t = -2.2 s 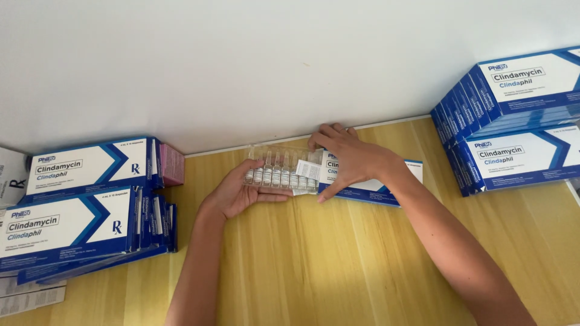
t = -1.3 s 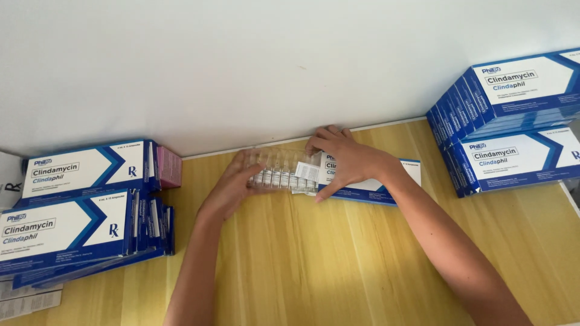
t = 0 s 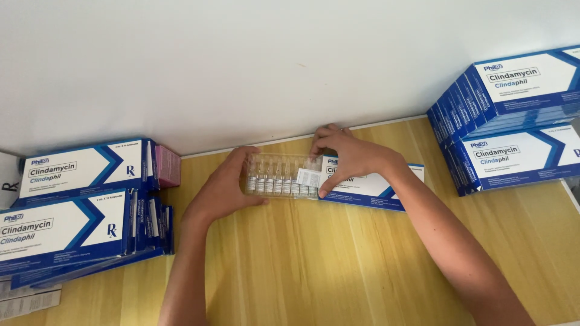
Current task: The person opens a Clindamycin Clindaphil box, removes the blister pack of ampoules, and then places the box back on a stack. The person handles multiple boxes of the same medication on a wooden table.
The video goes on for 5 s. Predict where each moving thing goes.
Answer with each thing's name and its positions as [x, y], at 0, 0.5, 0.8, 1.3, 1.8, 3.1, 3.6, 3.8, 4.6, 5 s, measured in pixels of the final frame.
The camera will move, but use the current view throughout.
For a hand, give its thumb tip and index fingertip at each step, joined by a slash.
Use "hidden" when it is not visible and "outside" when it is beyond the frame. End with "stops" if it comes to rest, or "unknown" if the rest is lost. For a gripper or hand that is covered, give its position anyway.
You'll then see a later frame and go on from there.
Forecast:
clear plastic tray of ampoules: [283, 176] [283, 177] [285, 178] [310, 178] [310, 178] [286, 169] hidden hidden hidden hidden
blue and white Clindamycin box: [372, 184] [373, 183] [373, 184] [374, 184] [373, 183] [337, 163] [337, 163] [337, 163] [305, 175] [302, 154]
left hand: [267, 203]/[257, 150] [265, 205]/[256, 153] [269, 203]/[259, 151] [309, 211]/[301, 151] [293, 183]/[291, 150] [278, 173]/[270, 168] [273, 156]/[271, 153] [274, 156]/[274, 155] [266, 167]/[277, 149] [300, 188]/[293, 143]
right hand: [322, 198]/[317, 161] [322, 203]/[316, 160] [323, 202]/[318, 158] [323, 202]/[319, 158] [353, 213]/[324, 146] [349, 194]/[322, 139] [349, 194]/[321, 140] [349, 190]/[324, 141] [328, 203]/[296, 144] [304, 202]/[325, 111]

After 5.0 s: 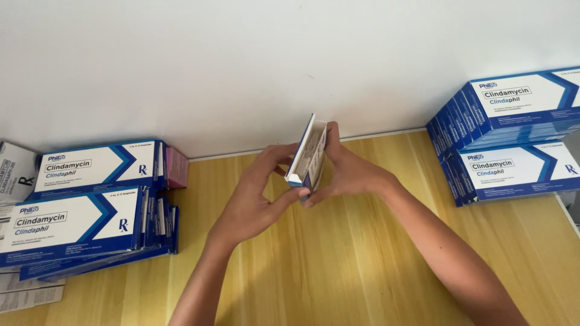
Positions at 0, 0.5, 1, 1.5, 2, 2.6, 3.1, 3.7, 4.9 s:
left hand: [307, 191]/[302, 148] [271, 164]/[272, 123] [280, 163]/[284, 147] [284, 163]/[285, 153] [290, 169]/[290, 158] [294, 169]/[299, 157] [293, 171]/[300, 158] [280, 163]/[290, 151] [294, 165]/[296, 143]
right hand: [309, 206]/[331, 121] [324, 152]/[332, 132] [342, 143]/[339, 137] [337, 132]/[348, 143] [339, 162]/[344, 148] [331, 162]/[327, 156] [333, 157]/[329, 158] [322, 156]/[321, 146] [325, 147]/[313, 142]

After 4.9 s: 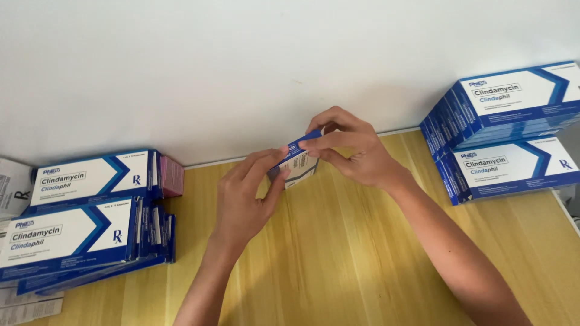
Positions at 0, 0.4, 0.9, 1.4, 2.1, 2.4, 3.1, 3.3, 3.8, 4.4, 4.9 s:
blue and white Clindamycin box: [296, 161] [286, 146] [277, 134] [375, 117] [558, 161] [528, 163] [520, 161] [520, 160] [524, 158] [527, 159] [518, 159]
left hand: [285, 170]/[286, 148] [267, 159]/[251, 141] [243, 157]/[219, 145] [327, 179]/[323, 159] [469, 207]/[494, 181] [474, 200]/[483, 180] [466, 199]/[477, 172] [466, 199]/[476, 170] [463, 197]/[469, 166] [462, 202]/[471, 166] [470, 212]/[465, 171]
right hand: [315, 151]/[302, 147] [320, 136]/[320, 132] [324, 134]/[310, 131] [411, 101]/[419, 76] outside [556, 156]/outside [538, 156]/[572, 143] [537, 154]/[571, 142] [541, 152]/[574, 139] [547, 153]/[559, 147] [557, 146]/[552, 155]

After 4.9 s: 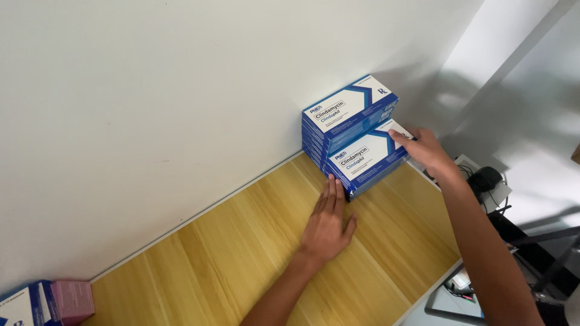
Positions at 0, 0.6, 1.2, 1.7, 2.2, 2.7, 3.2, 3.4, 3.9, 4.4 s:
blue and white Clindamycin box: [371, 154] [372, 153] [373, 152] [375, 152] [371, 152] [363, 144] stops
left hand: [354, 214]/[336, 182] [352, 211]/[331, 182] [358, 210]/[332, 181] [364, 215]/[335, 181] [355, 211]/[332, 175] [338, 200]/[324, 173] [269, 197]/[273, 192] [228, 207]/[233, 199] [102, 261]/[102, 248] outside
right hand: [392, 133]/[397, 137] [392, 133]/[399, 141] [394, 132]/[398, 139] [394, 132]/[399, 137] [392, 131]/[399, 138] [399, 121]/[406, 108] [281, 143]/[284, 142] [228, 167]/[232, 166] [104, 239]/[114, 242] outside/[0, 302]

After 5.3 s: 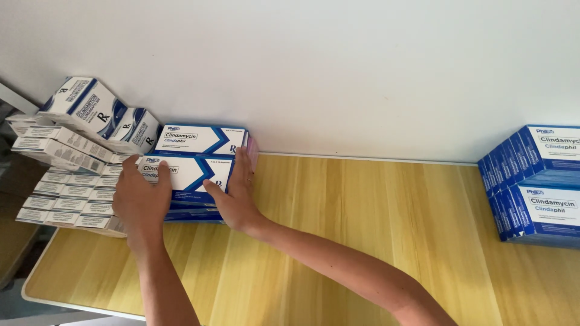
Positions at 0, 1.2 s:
blue and white Clindamycin box: [181, 177] [215, 159]
left hand: [163, 164]/[134, 158] [190, 140]/[182, 137]
right hand: [206, 182]/[241, 148] [283, 141]/[270, 129]

